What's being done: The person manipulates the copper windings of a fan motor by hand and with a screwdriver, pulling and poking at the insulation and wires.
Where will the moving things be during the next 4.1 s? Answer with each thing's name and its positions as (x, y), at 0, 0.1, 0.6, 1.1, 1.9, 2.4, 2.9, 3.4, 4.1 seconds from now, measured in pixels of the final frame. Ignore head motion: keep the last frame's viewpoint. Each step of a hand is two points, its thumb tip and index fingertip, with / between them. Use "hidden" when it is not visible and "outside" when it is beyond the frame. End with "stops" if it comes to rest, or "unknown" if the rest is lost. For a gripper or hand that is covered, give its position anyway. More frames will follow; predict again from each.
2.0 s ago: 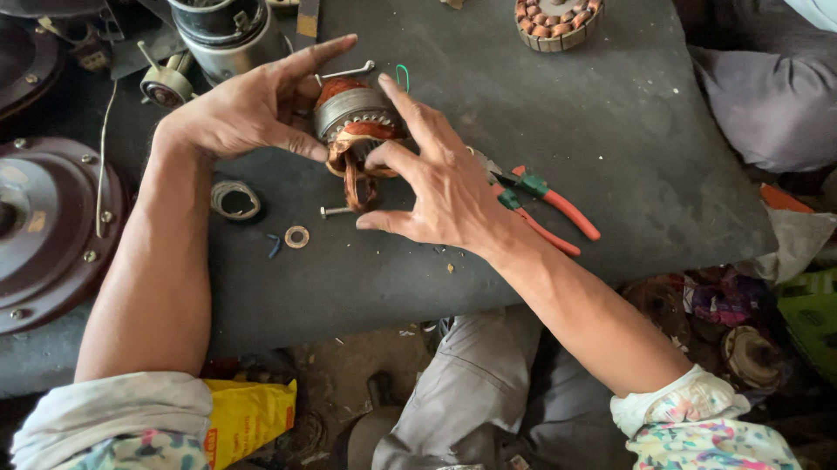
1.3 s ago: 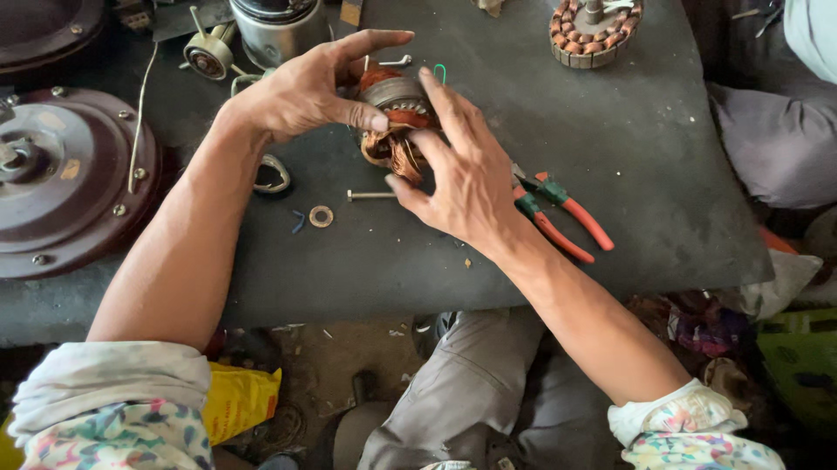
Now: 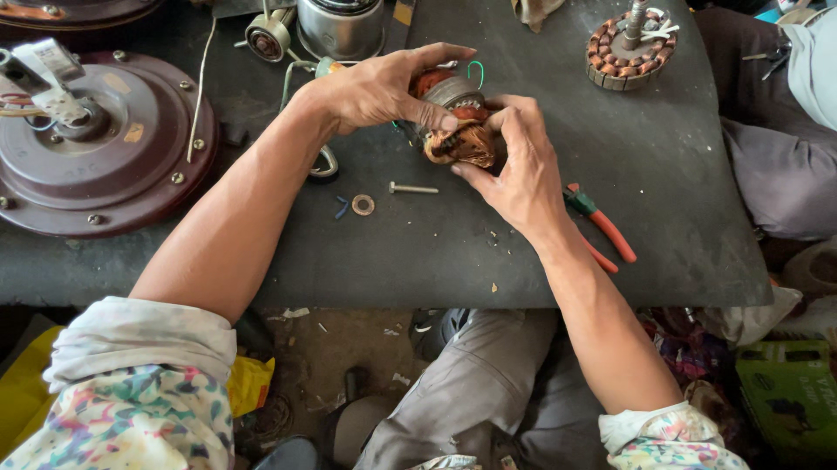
right hand: (455, 164)/(489, 130) (460, 166)/(490, 128) (453, 169)/(488, 131) (480, 146)/(501, 118) (458, 164)/(463, 146) (455, 179)/(455, 162) (454, 180)/(455, 157) (470, 175)/(445, 162) (478, 165)/(488, 143)

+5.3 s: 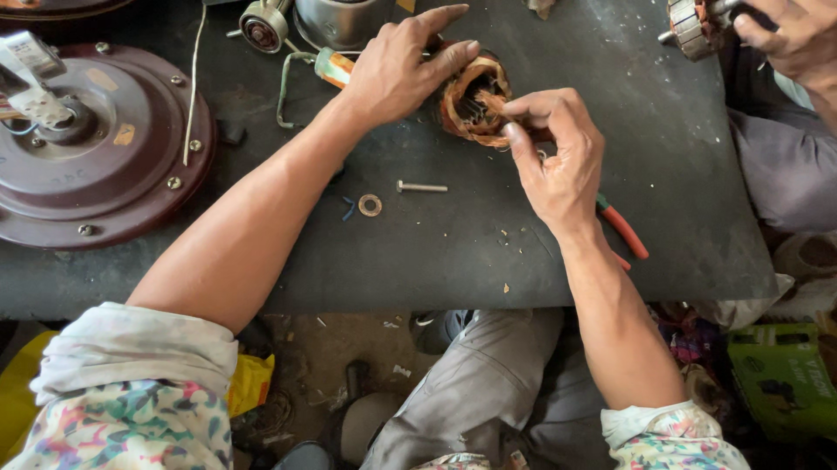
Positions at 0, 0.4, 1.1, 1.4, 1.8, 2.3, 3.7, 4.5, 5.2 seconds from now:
fan motor stator with copper windings: (473, 98) (457, 105) (456, 109) (457, 107) (459, 114) (458, 134) hidden hidden hidden
left hand: (476, 50)/(459, 0) (449, 70)/(459, 10) (444, 83)/(462, 10) (444, 89)/(468, 20) (444, 100)/(475, 24) (446, 116)/(474, 42) (472, 127)/(492, 69) (468, 132)/(489, 76) (474, 123)/(494, 67)
right hand: (514, 125)/(517, 107) (496, 135)/(501, 116) (498, 144)/(493, 139) (538, 120)/(536, 111) (545, 121)/(545, 108) (533, 116)/(532, 98) outside outside outside

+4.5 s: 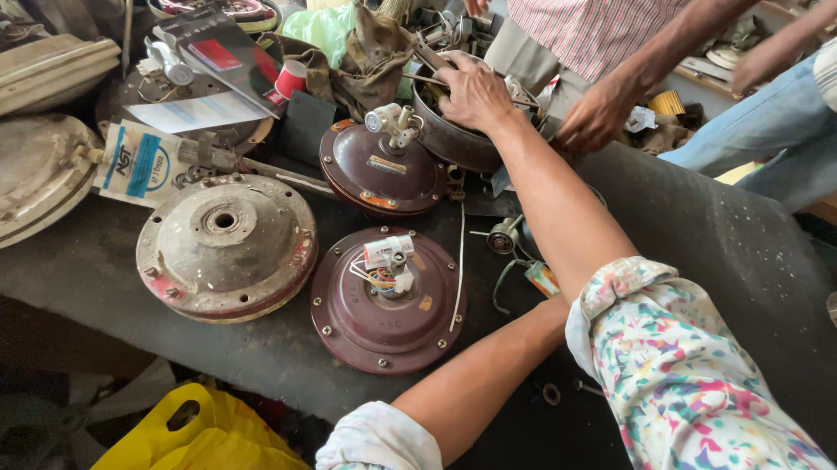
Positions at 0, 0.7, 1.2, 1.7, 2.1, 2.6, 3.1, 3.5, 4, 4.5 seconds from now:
yellow-handled screwdriver: hidden hidden hidden (697, 415) (650, 391) (640, 384) (639, 372) (651, 375) (641, 362) (752, 382)
left hand: (633, 316)/(653, 280) (638, 310)/(656, 273) (633, 296)/(642, 263) (633, 307)/(650, 266) (622, 315)/(651, 283) (624, 323)/(649, 284) (622, 321)/(648, 282) (613, 306)/(636, 272) (618, 305)/(639, 273) (622, 295)/(633, 260)
right hand: (454, 92)/(441, 74) (430, 85)/(432, 62) unknown

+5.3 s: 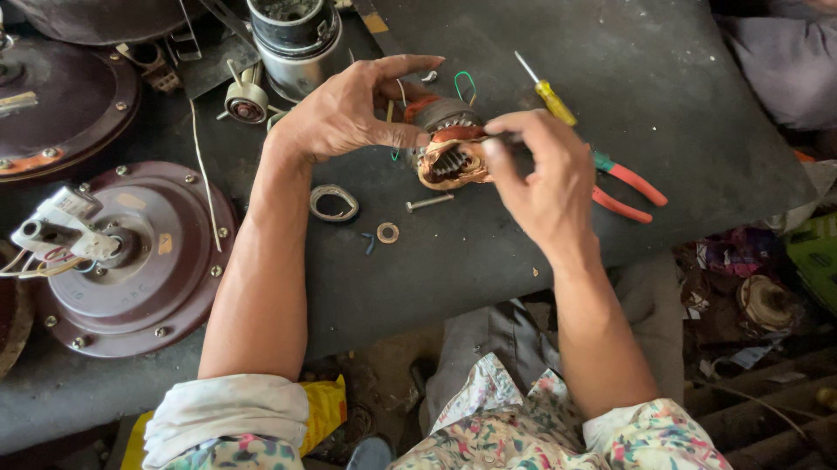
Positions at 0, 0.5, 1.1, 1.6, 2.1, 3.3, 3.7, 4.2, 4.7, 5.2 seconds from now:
fan motor stator with copper windings: (449, 141) (450, 146) (451, 149) (450, 152) (448, 153) (438, 137) (431, 130) stops
yellow-handled screwdriver: (547, 93) (539, 100) (497, 206) (496, 204) (456, 196) hidden hidden hidden (434, 165) hidden
left hand: (426, 153)/(439, 58) (425, 158)/(436, 67) (426, 161)/(439, 71) (430, 165)/(442, 74) (431, 165)/(444, 75) (459, 103)/(447, 68) (436, 91)/(435, 52) (432, 87)/(424, 43) (429, 85)/(415, 41) (430, 91)/(415, 42)
right hand: (494, 140)/(502, 127) (555, 120)/(556, 94) (492, 212)/(490, 187) (489, 205)/(488, 189) (471, 229)/(462, 195) (452, 209)/(438, 170) (448, 207)/(437, 167) (452, 207)/(441, 172) (458, 200)/(445, 163) (456, 190)/(441, 165)

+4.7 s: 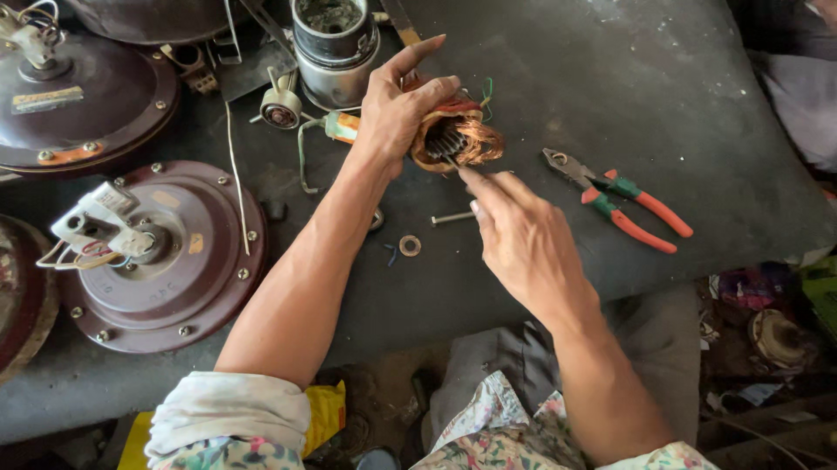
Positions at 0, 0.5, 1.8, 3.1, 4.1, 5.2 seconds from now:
fan motor stator with copper windings: (451, 131) (450, 133) (449, 134) (457, 144) stops
yellow-handled screwdriver: (456, 167) hidden hidden (558, 178) hidden hidden
left hand: (452, 86)/(440, 41) (453, 93)/(440, 43) (448, 87)/(426, 36) (468, 99)/(444, 37) (466, 87)/(454, 53) (454, 77)/(439, 45)
right hand: (477, 203)/(466, 166) (476, 194)/(462, 168) (460, 196)/(451, 157) (555, 177)/(560, 164) (468, 183)/(473, 169) (470, 158)/(482, 153)

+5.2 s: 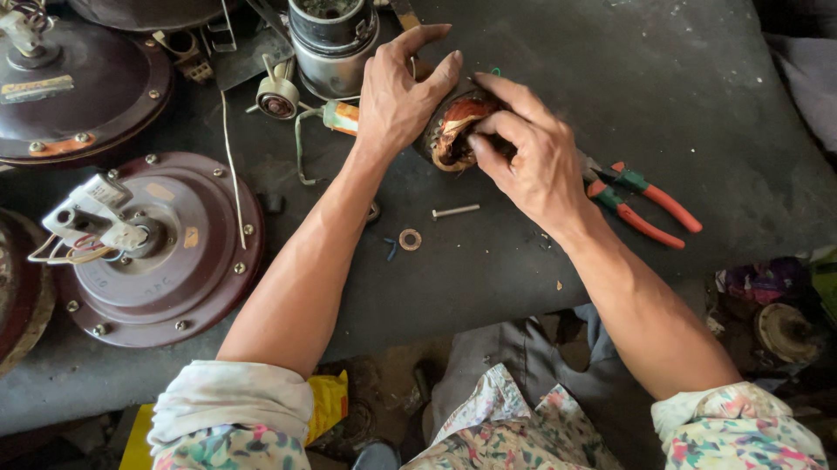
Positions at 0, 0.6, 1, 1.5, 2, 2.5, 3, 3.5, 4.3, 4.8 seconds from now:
fan motor stator with copper windings: (462, 128) (462, 130) (462, 130) (460, 129) (461, 125) (469, 124) (466, 128) (467, 134) (473, 147) (474, 123)
left hand: (458, 58)/(442, 26) (458, 62)/(443, 26) (458, 63)/(442, 29) (452, 61)/(439, 25) (459, 55)/(445, 21) (460, 58)/(446, 21) (460, 57)/(444, 22) (467, 62)/(451, 28) (504, 97)/(479, 83) (496, 93)/(490, 58)
right hand: (475, 142)/(487, 137) (476, 149)/(488, 140) (470, 158)/(477, 143) (464, 152)/(471, 140) (466, 145)/(464, 130) (470, 145)/(469, 140) (488, 164)/(493, 151) (524, 183)/(519, 180) (487, 168)/(503, 150) (538, 204)/(545, 197)

